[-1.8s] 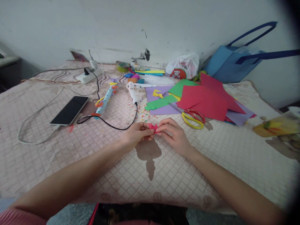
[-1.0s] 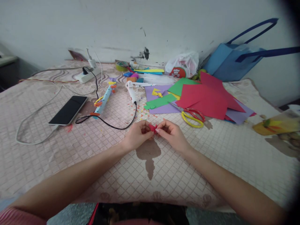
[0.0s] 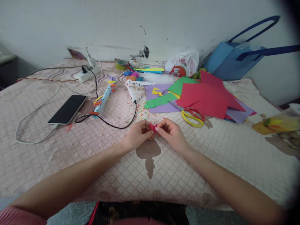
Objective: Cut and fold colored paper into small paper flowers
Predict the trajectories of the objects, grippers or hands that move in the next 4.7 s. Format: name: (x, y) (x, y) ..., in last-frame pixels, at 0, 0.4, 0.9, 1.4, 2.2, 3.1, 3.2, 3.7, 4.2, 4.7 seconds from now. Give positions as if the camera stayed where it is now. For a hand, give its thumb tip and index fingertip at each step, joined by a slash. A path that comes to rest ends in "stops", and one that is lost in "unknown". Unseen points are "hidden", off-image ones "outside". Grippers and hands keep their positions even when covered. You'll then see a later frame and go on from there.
small folded red paper: (153, 128) (153, 127) (154, 128) (153, 128) (153, 126) (155, 127) (157, 127) (158, 132) (155, 127) (156, 128)
left hand: (156, 132)/(154, 130) (156, 132)/(154, 131) (158, 134)/(154, 131) (157, 134)/(154, 128) (157, 131)/(152, 124) (157, 130)/(153, 124) (157, 130)/(153, 124) (157, 131)/(155, 131) (155, 128)/(154, 127) (156, 130)/(157, 129)
right hand: (156, 128)/(158, 129) (157, 128)/(159, 129) (157, 128)/(159, 129) (156, 128)/(159, 126) (157, 127)/(159, 124) (158, 127)/(158, 121) (157, 131)/(157, 121) (159, 128)/(156, 125) (158, 131)/(156, 132) (158, 128)/(159, 129)

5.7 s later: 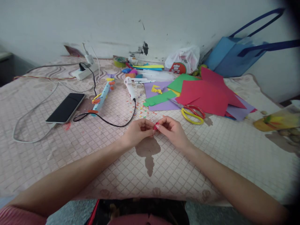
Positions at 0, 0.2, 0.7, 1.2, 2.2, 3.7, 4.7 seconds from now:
left hand: (157, 133)/(155, 128) (157, 133)/(155, 129) (156, 132)/(154, 125) (155, 132)/(153, 124) (156, 130)/(155, 134) (158, 134)/(155, 131) (156, 128)/(155, 132)

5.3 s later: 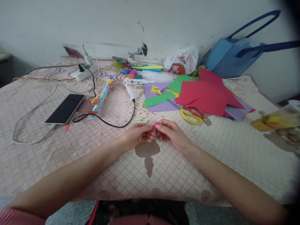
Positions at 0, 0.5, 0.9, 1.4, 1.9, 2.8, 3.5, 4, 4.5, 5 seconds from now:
small folded red paper: (156, 126) (157, 129) (155, 128) (157, 126) (156, 125) (157, 124) (152, 120) (151, 117) (166, 116) (155, 108)
red and yellow scissors: (186, 111) (186, 111) (186, 111) (186, 111) (186, 111) (186, 111) (185, 111) (188, 106) (192, 106) (181, 111)
left hand: (154, 127)/(154, 131) (157, 130)/(155, 135) (154, 130)/(154, 133) (155, 124)/(154, 131) (153, 123)/(154, 131) (154, 126)/(153, 131) (153, 122)/(149, 126) (152, 119)/(148, 122) (167, 119)/(163, 123) (158, 111)/(153, 115)
right hand: (157, 125)/(158, 131) (156, 127)/(159, 133) (157, 129)/(154, 123) (158, 126)/(159, 127) (158, 126)/(159, 128) (157, 126)/(159, 129) (185, 113)/(191, 111) (190, 110)/(196, 110) (169, 116)/(172, 114) (170, 120)/(168, 120)

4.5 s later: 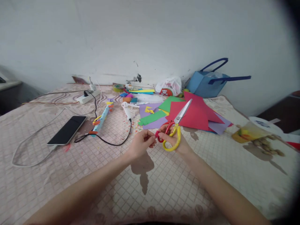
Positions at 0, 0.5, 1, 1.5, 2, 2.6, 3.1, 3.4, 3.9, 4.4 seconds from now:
small folded red paper: (157, 134) (148, 127) (138, 120) (140, 121) (141, 122) (142, 123) stops
red and yellow scissors: (174, 125) (167, 129) (157, 137) (154, 140) (153, 140) (153, 140) (154, 140) (154, 140) (156, 140) (157, 141)
left hand: (158, 136)/(155, 139) (150, 130)/(147, 133) (140, 122)/(139, 126) (141, 123)/(140, 127) (141, 125)/(142, 128) stops
right hand: (159, 133)/(162, 131) (160, 137)/(159, 136) (155, 147)/(155, 144) (154, 148)/(155, 149) (152, 148)/(153, 149) (150, 148)/(155, 150) (151, 147)/(156, 150) (151, 148)/(158, 151) (153, 148)/(159, 151) (155, 150)/(161, 152)

